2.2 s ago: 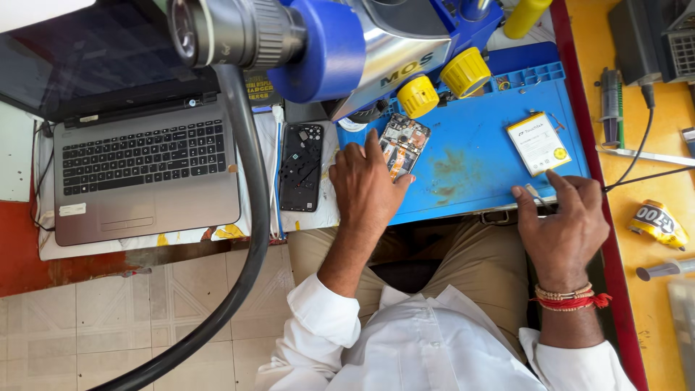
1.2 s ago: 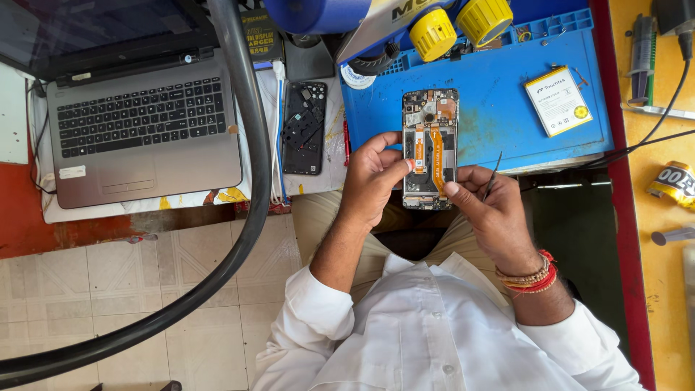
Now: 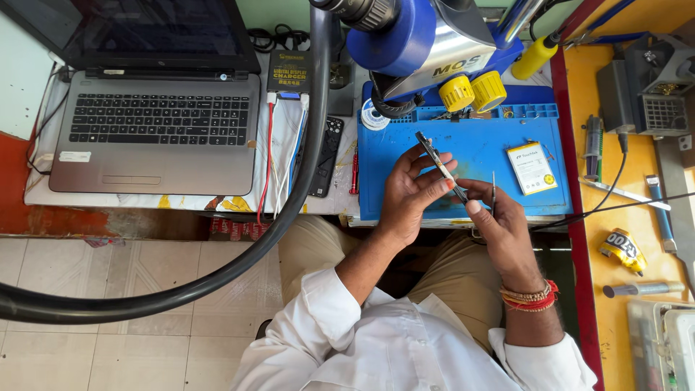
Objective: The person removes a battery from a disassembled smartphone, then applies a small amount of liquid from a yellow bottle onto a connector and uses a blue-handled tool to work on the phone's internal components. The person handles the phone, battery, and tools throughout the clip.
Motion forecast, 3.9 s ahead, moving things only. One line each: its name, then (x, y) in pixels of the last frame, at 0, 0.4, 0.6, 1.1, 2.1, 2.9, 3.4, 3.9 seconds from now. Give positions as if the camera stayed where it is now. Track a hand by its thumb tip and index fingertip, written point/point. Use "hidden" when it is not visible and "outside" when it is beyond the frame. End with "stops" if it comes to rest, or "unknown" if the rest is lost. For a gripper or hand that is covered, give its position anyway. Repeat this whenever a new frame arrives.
disassembled smartphone: (442, 168) (439, 174) (434, 179) (427, 171) (444, 168) (450, 164) (465, 166) (476, 156)
thin metal spudger: (493, 195) (487, 195) (486, 195) (496, 194) (514, 191) (512, 163) stops
left hand: (446, 182)/(432, 147) (437, 176)/(422, 147) (433, 179)/(414, 150) (393, 162)/(394, 150) (436, 174)/(430, 153) (440, 171)/(432, 144) (457, 159)/(459, 140) (470, 145)/(467, 133)
right hand: (469, 204)/(460, 183) (471, 198)/(445, 195) (471, 201)/(443, 201) (443, 197)/(456, 161) (519, 186)/(532, 170) (504, 172)/(506, 168) (499, 179)/(511, 181) (493, 177)/(505, 156)

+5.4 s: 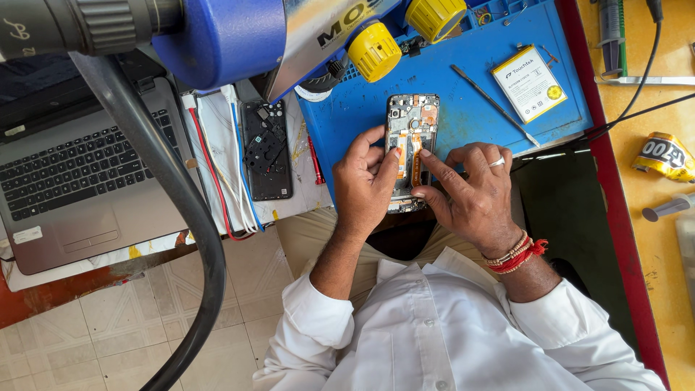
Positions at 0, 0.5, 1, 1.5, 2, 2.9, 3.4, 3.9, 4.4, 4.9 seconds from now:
disassembled smartphone: (410, 153) (407, 151) (398, 152) (398, 152) (405, 152) (402, 158) (383, 225) (378, 256) (381, 245) (392, 239)
left hand: (396, 151)/(387, 128) (392, 157)/(383, 136) (384, 160)/(373, 140) (383, 158)/(373, 136) (392, 156)/(381, 135) (387, 160)/(377, 140) (365, 226)/(357, 203) (361, 255)/(355, 229) (364, 242)/(358, 218) (375, 234)/(371, 211)
right hand: (409, 194)/(423, 154) (415, 188)/(422, 144) (408, 187)/(414, 149) (407, 186)/(416, 151) (413, 188)/(416, 148) (407, 194)/(415, 151) (398, 228)/(394, 229) (383, 254)/(376, 255) (382, 236)/(386, 233) (394, 229)/(405, 220)

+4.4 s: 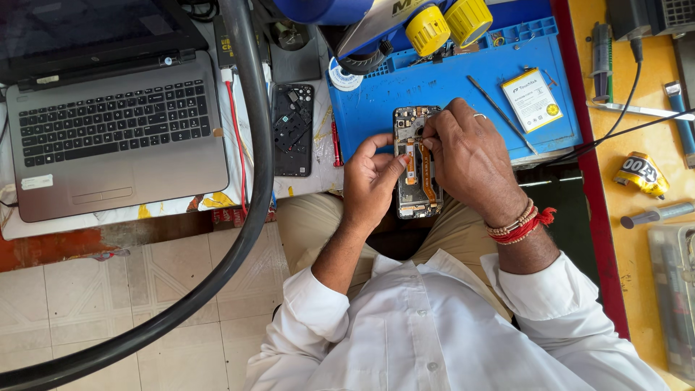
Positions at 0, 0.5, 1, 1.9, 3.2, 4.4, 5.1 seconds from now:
disassembled smartphone: (418, 162) (422, 160) (425, 155) (422, 162) (417, 167) (415, 170) (371, 130)
left hand: (405, 156)/(400, 138) (416, 150)/(412, 134) (421, 146)/(417, 129) (452, 138)/(434, 113) (456, 156)/(441, 128) (452, 146)/(445, 118) (440, 119)/(445, 86)
right hand: (428, 139)/(433, 135) (438, 136)/(448, 128) (453, 137)/(457, 129) (480, 136)/(490, 127) (471, 153)/(486, 145) (466, 151)/(478, 143) (623, 239)/(657, 234)

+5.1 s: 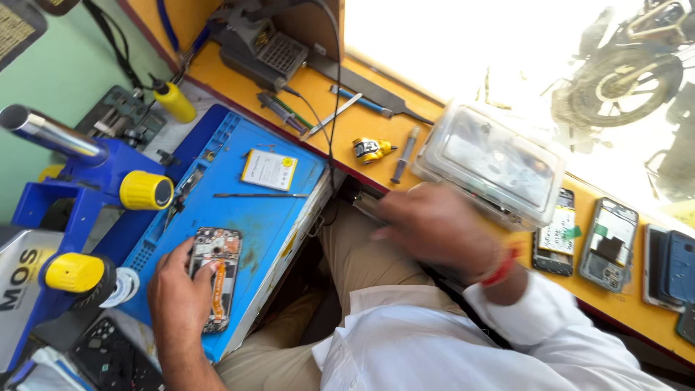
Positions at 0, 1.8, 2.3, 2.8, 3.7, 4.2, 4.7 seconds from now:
blue-handled pry tool: (361, 101) (361, 101) (361, 101) (361, 101) (324, 144) (315, 204) (304, 282)
clear plastic toolbox with lid: (491, 163) hidden (510, 194) (448, 215) stops
left hand: (213, 264)/(191, 240) (339, 298)/(326, 289) (343, 323)/(333, 318) outside/(283, 390) outside outside outside/(250, 389)

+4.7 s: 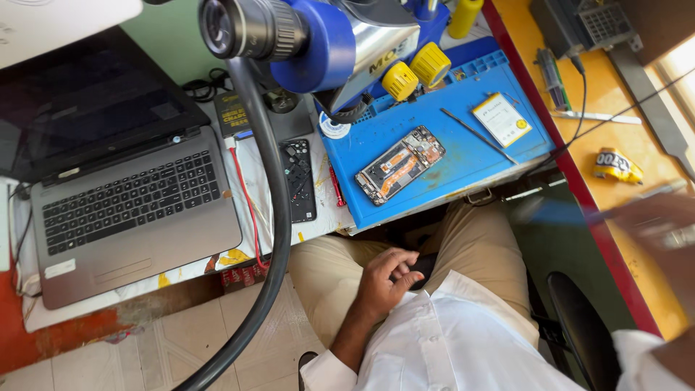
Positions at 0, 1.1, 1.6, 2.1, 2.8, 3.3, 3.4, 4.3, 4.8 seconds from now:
blue-handled pry tool: (554, 214) (355, 275) (351, 296) (409, 268) (468, 214) (461, 226) (458, 229) (455, 241) (455, 243)
yellow squeeze bottle: (465, 15) hidden hidden (619, 58) (513, 203) (515, 198) (516, 198) (524, 196) (527, 195)
left hand: (421, 275)/(414, 259) (354, 285)/(362, 282) (352, 304)/(357, 299) (415, 275)/(409, 258) (481, 190)/(475, 168) (470, 200)/(470, 178) (467, 203)/(468, 181) (462, 215)/(468, 195) (463, 217)/(468, 196)

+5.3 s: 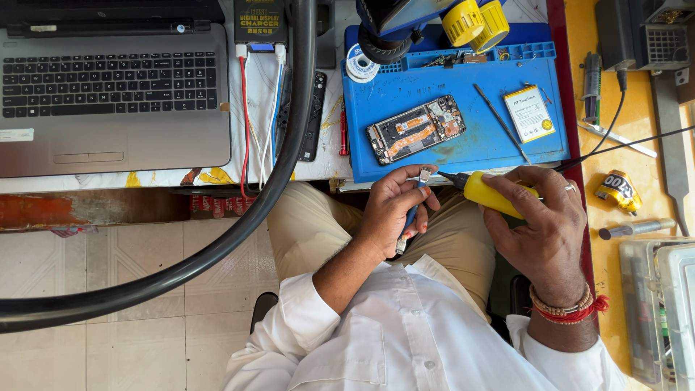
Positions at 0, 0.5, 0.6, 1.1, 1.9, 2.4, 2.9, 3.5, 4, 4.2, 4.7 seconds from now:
blue-handled pry tool: (413, 212) (411, 214) (411, 214) (411, 214) (410, 215) (390, 207) (355, 216) (366, 193) (399, 188) (429, 185) (531, 190)
yellow squeeze bottle: (496, 194) (497, 195) (497, 195) (498, 197) (496, 201) (512, 125) (520, 22) (515, 3) (528, 5) stops
left hand: (426, 189)/(436, 172) (425, 190)/(436, 173) (423, 191)/(435, 175) (424, 191)/(436, 175) (423, 193)/(434, 176) (406, 185)/(413, 166) (364, 190)/(375, 174) (372, 164)/(385, 149) (391, 165)/(397, 148) (422, 169)/(427, 154) (482, 156)/(486, 161)
right hand: (489, 206)/(488, 179) (490, 210)/(488, 182) (490, 210)/(486, 183) (491, 211)/(488, 185) (483, 214)/(489, 188) (525, 132)/(542, 110) outside outside (417, 203)/(416, 202) (439, 215)/(431, 200) (526, 179)/(532, 173)

